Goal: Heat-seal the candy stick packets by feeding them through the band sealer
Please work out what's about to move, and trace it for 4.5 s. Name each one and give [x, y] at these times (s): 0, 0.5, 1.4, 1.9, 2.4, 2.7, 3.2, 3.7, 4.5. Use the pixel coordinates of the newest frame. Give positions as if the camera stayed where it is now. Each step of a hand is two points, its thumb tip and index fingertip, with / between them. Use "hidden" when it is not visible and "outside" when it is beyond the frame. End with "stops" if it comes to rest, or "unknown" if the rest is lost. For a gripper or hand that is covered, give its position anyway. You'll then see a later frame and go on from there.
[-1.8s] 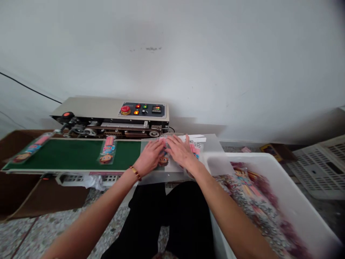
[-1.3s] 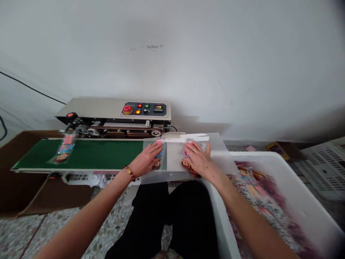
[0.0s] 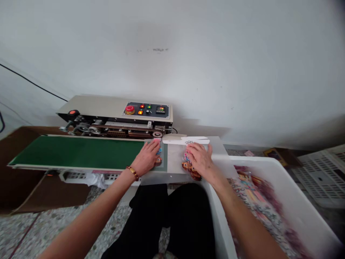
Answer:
candy stick packet: [157, 153] [111, 150] [111, 150] hidden hidden hidden hidden hidden hidden
candy stick packet: [188, 157] [171, 154] [172, 154] [158, 153] [111, 149] [111, 149] [111, 149] hidden hidden
candy stick packet: hidden hidden hidden [189, 156] [172, 155] [170, 155] [168, 155] [167, 155] [126, 150]
candy stick packet: hidden hidden hidden [194, 161] [177, 158] [177, 157] [177, 157] [179, 158] [164, 153]
bunch of candy stick packets: [194, 162] [197, 159] [197, 159] [196, 163] [182, 159] [196, 161] [195, 162] [197, 159] [197, 159]
left hand: [156, 155]/[161, 145] [154, 153]/[158, 146] [172, 158]/[175, 146] [157, 156]/[160, 146] [165, 154]/[169, 149] [173, 157]/[176, 150] [171, 157]/[175, 147] [169, 156]/[174, 146] [151, 151]/[154, 145]
right hand: [189, 152]/[184, 151] [171, 149]/[167, 147] [175, 139]/[171, 140] [196, 150]/[190, 147] [179, 148]/[174, 143] [193, 152]/[187, 147] [187, 149]/[179, 147] [177, 143]/[170, 144] [168, 147]/[163, 144]

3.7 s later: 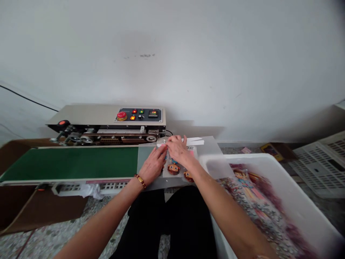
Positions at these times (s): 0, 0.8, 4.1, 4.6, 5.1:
candy stick packet: [162, 158] [119, 157] hidden hidden hidden
candy stick packet: [174, 160] [158, 157] hidden hidden hidden
bunch of candy stick packets: hidden hidden [243, 180] [230, 177] [187, 162]
left hand: [164, 160]/[169, 149] [146, 156]/[149, 150] [158, 204]/[166, 193] [225, 185]/[231, 152] [185, 163]/[182, 157]
right hand: [171, 146]/[165, 147] [163, 151]/[157, 148] [247, 183]/[250, 185] [243, 188]/[235, 171] [188, 158]/[188, 144]

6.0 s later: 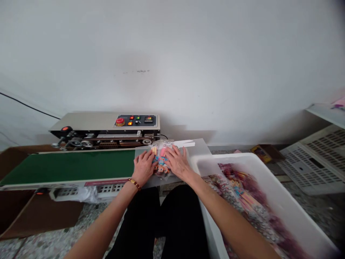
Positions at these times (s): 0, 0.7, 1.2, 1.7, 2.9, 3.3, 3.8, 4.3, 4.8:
bunch of candy stick packets: [162, 160] [167, 163] [168, 163] [170, 165] [179, 163] [176, 166] stops
candy stick packet: hidden [153, 157] [147, 157] [101, 159] hidden hidden hidden hidden hidden
candy stick packet: hidden hidden hidden [163, 157] [130, 158] [91, 160] [91, 160] hidden hidden
candy stick packet: hidden hidden hidden hidden [153, 157] [151, 157] [116, 158] [69, 158] [69, 158]
candy stick packet: hidden hidden hidden hidden hidden [165, 159] [165, 160] [157, 158] [152, 156]
left hand: [155, 161]/[156, 154] [156, 161]/[159, 150] [147, 160]/[150, 149] [157, 157]/[161, 153] [142, 157]/[146, 150] [154, 160]/[157, 150] [118, 160]/[122, 153] [156, 160]/[159, 151] [152, 159]/[157, 150]
right hand: [166, 160]/[164, 154] [163, 159]/[162, 156] [163, 158]/[162, 156] [169, 161]/[168, 155] [154, 158]/[151, 152] [166, 159]/[165, 156] [165, 159]/[163, 155] [170, 157]/[167, 155] [177, 164]/[174, 160]

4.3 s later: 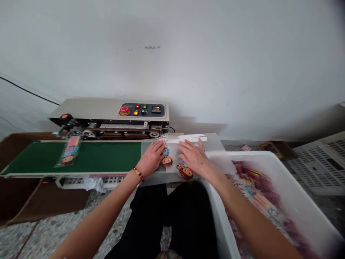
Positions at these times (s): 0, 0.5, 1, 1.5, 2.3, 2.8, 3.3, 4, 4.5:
candy stick packet: [167, 153] [161, 151] [122, 149] [72, 151] hidden hidden hidden hidden hidden
candy stick packet: hidden hidden [173, 158] [165, 153] [96, 152] [96, 152] hidden hidden hidden
candy stick packet: hidden hidden hidden [184, 161] [168, 153] [163, 156] [164, 156] [155, 153] [109, 152]
candy stick packet: hidden hidden hidden hidden hidden hidden hidden [184, 160] [163, 153]
left hand: [164, 155]/[167, 145] [160, 154]/[165, 144] [137, 153]/[141, 145] [164, 156]/[169, 147] [167, 155]/[172, 145] [162, 160]/[168, 148] [164, 161]/[168, 149] [155, 155]/[158, 145] [157, 155]/[162, 147]
right hand: [180, 152]/[176, 150] [187, 161]/[183, 156] [177, 152]/[171, 147] [187, 160]/[182, 155] [185, 155]/[180, 151] [180, 148]/[174, 148] [172, 141]/[167, 143] [191, 152]/[186, 148] [172, 147]/[167, 144]

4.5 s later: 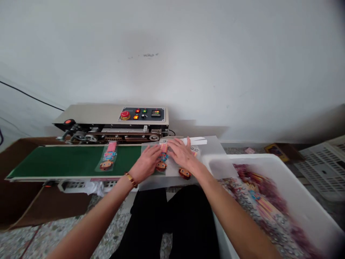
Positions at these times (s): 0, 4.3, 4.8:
left hand: [156, 159]/[161, 151] [167, 228]/[174, 211] [169, 232]/[174, 215]
right hand: [171, 150]/[166, 147] [231, 178]/[225, 172] [221, 172]/[219, 166]

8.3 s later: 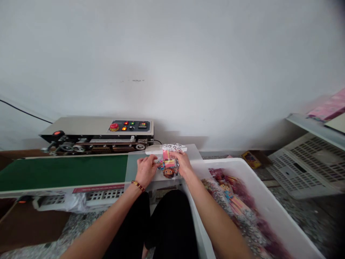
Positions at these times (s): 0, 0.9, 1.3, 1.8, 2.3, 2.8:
candy stick packet: hidden [148, 161] [135, 163] [86, 165] [86, 165] hidden
candy stick packet: hidden hidden hidden [146, 162] [116, 162] [67, 164]
candy stick packet: hidden hidden hidden hidden [151, 163] [142, 164]
left hand: [159, 163]/[157, 161] [149, 163]/[153, 155] [135, 163]/[139, 156] [149, 163]/[153, 155] [123, 162]/[128, 157] [142, 165]/[145, 156]
right hand: [169, 152]/[171, 152] [167, 160]/[163, 153] [158, 162]/[154, 158] [167, 157]/[163, 152] [149, 158]/[146, 154] [167, 161]/[164, 155]

